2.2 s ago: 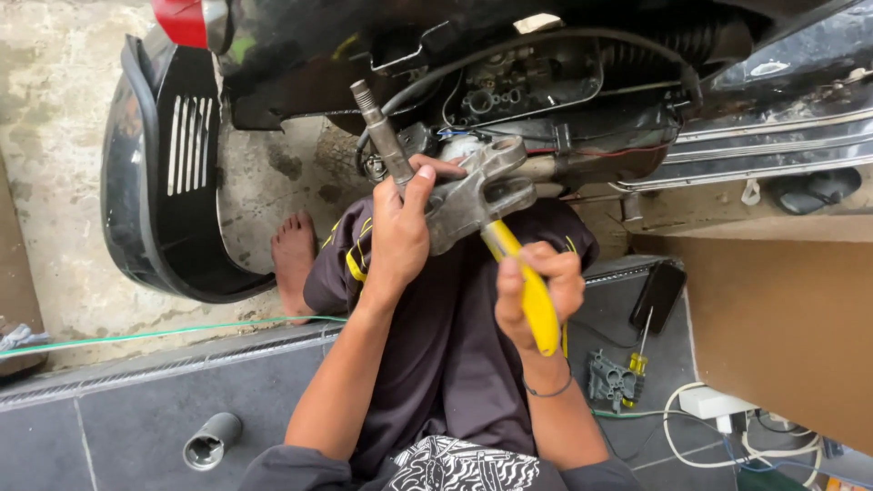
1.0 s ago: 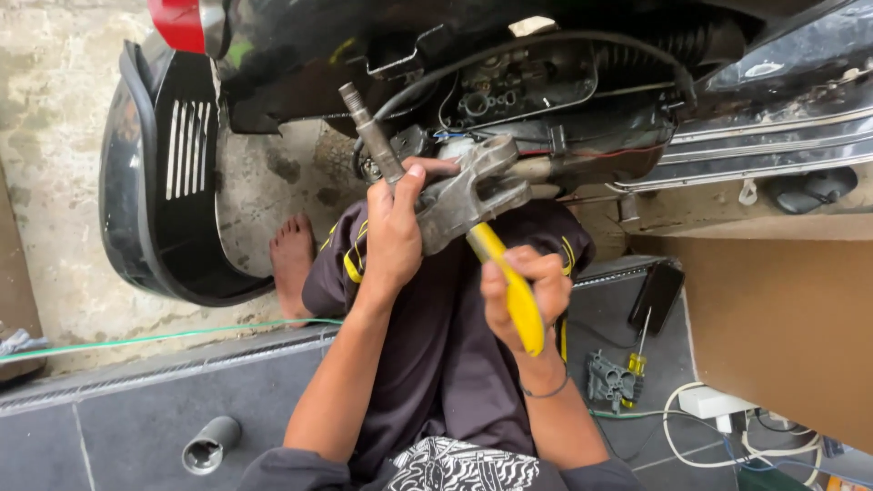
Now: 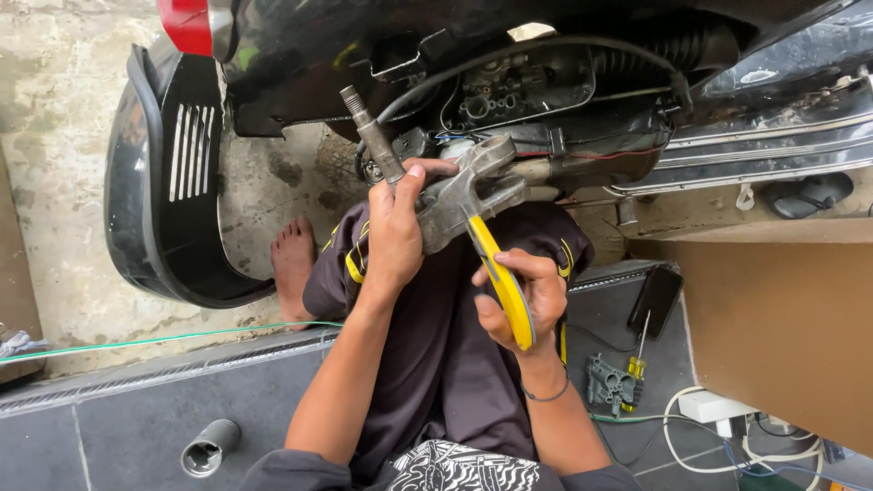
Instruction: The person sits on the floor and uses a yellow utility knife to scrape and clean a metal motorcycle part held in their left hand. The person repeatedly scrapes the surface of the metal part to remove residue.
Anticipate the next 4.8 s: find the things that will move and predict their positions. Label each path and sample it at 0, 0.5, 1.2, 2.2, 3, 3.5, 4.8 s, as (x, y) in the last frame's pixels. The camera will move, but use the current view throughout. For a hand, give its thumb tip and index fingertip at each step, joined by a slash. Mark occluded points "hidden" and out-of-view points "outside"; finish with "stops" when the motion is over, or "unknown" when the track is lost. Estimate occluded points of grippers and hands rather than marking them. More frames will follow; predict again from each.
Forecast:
right hand: (474, 295)/(496, 261) (507, 294)/(515, 277) (492, 292)/(512, 287) (493, 295)/(508, 295) (491, 291)/(508, 292) (495, 286)/(503, 281) (493, 291)/(506, 294)

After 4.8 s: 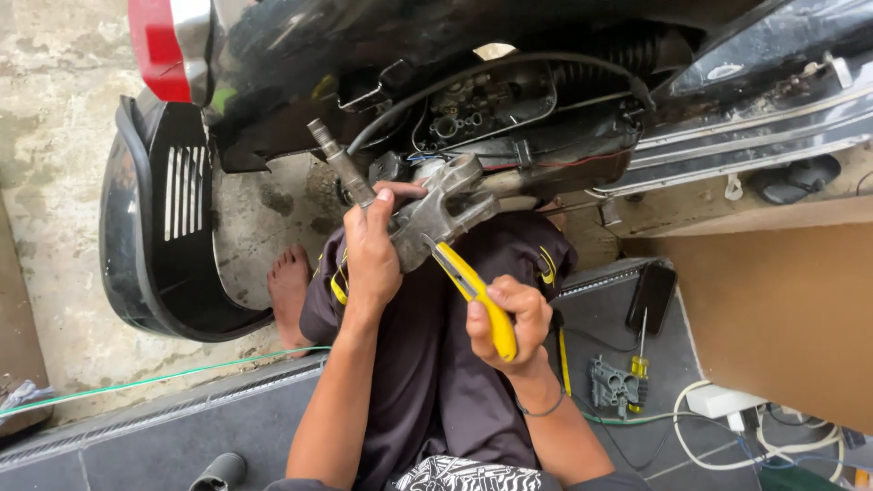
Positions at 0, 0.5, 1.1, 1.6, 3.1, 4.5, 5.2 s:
right hand: (476, 303)/(490, 305) (476, 303)/(491, 301) (493, 293)/(506, 292) (490, 292)/(503, 290) (487, 294)/(501, 293) (481, 293)/(484, 290) (455, 311)/(468, 287)

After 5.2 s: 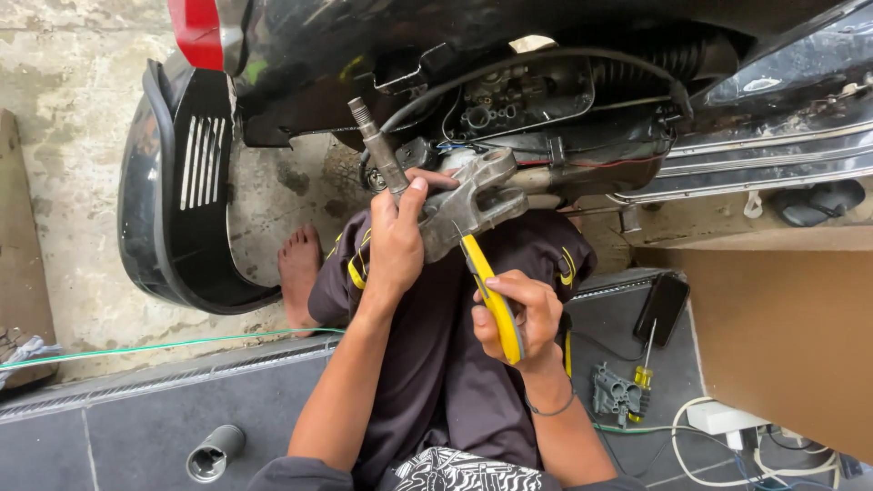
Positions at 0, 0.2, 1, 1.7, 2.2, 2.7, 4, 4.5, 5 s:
yellow utility knife: (494, 293) (497, 292) (510, 285) (507, 287) (493, 294) (504, 288) (502, 289) stops
right hand: (473, 305)/(488, 281) (476, 294)/(503, 280) (494, 284)/(513, 278) (490, 285)/(508, 283) (473, 296)/(493, 290) (488, 287)/(503, 282) (487, 288)/(500, 284) stops

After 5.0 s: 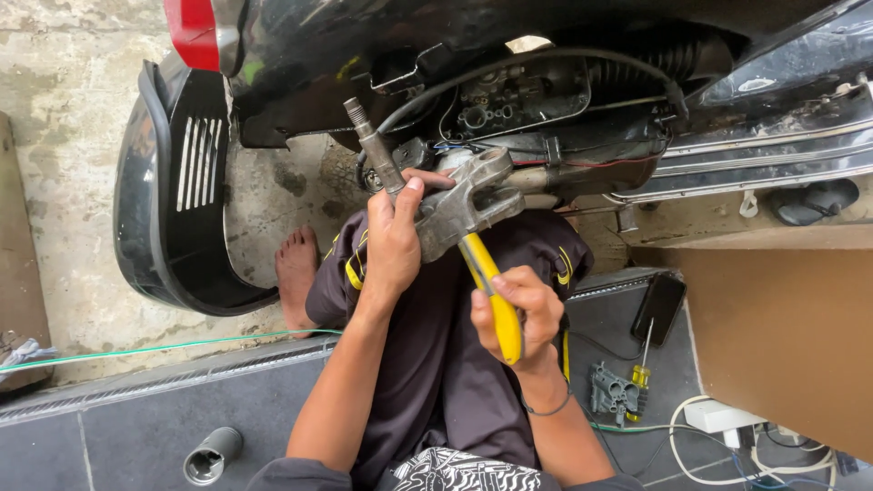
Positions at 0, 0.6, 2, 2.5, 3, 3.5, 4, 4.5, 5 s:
forked metal motorcycle part with shaft: (447, 211) (449, 212) (448, 212) (448, 213) (449, 211) (499, 252) (592, 335) (601, 359) (590, 370)
yellow utility knife: (495, 293) (507, 284) (489, 296) (505, 286) (504, 288) (542, 340) (615, 428) (602, 452) (601, 466)
left hand: (418, 176)/(454, 182) (418, 177)/(454, 182) (418, 177)/(454, 182) (418, 177)/(453, 183) (415, 177)/(453, 184) (471, 213)/(501, 222) (580, 284)/(603, 298) (593, 308)/(615, 319) (577, 318)/(604, 325)
right hand: (478, 291)/(492, 287) (492, 285)/(506, 279) (469, 294)/(484, 290) (489, 284)/(502, 283) (486, 287)/(500, 283) (521, 335)/(535, 327) (598, 419)/(607, 411) (583, 443)/(595, 436) (581, 457)/(597, 449)

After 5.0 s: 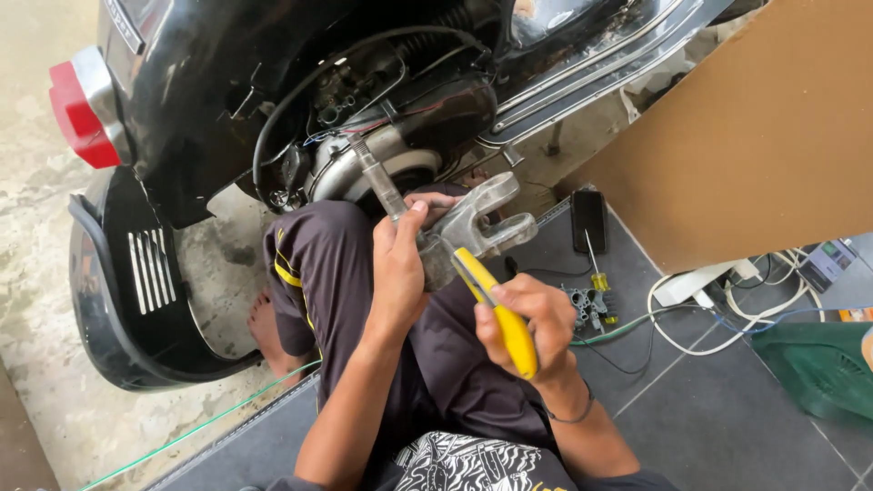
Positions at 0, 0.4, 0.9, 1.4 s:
forked metal motorcycle part with shaft: (457, 237) (463, 243) (470, 247) (476, 249)
yellow utility knife: (501, 307) (507, 317) (516, 329) (528, 338)
left hand: (422, 200)/(452, 201) (429, 201)/(460, 204) (436, 206)/(466, 209) (444, 207)/(475, 211)
right hand: (481, 306)/(494, 297) (486, 316)/(498, 307) (497, 328)/(508, 320) (508, 334)/(518, 326)

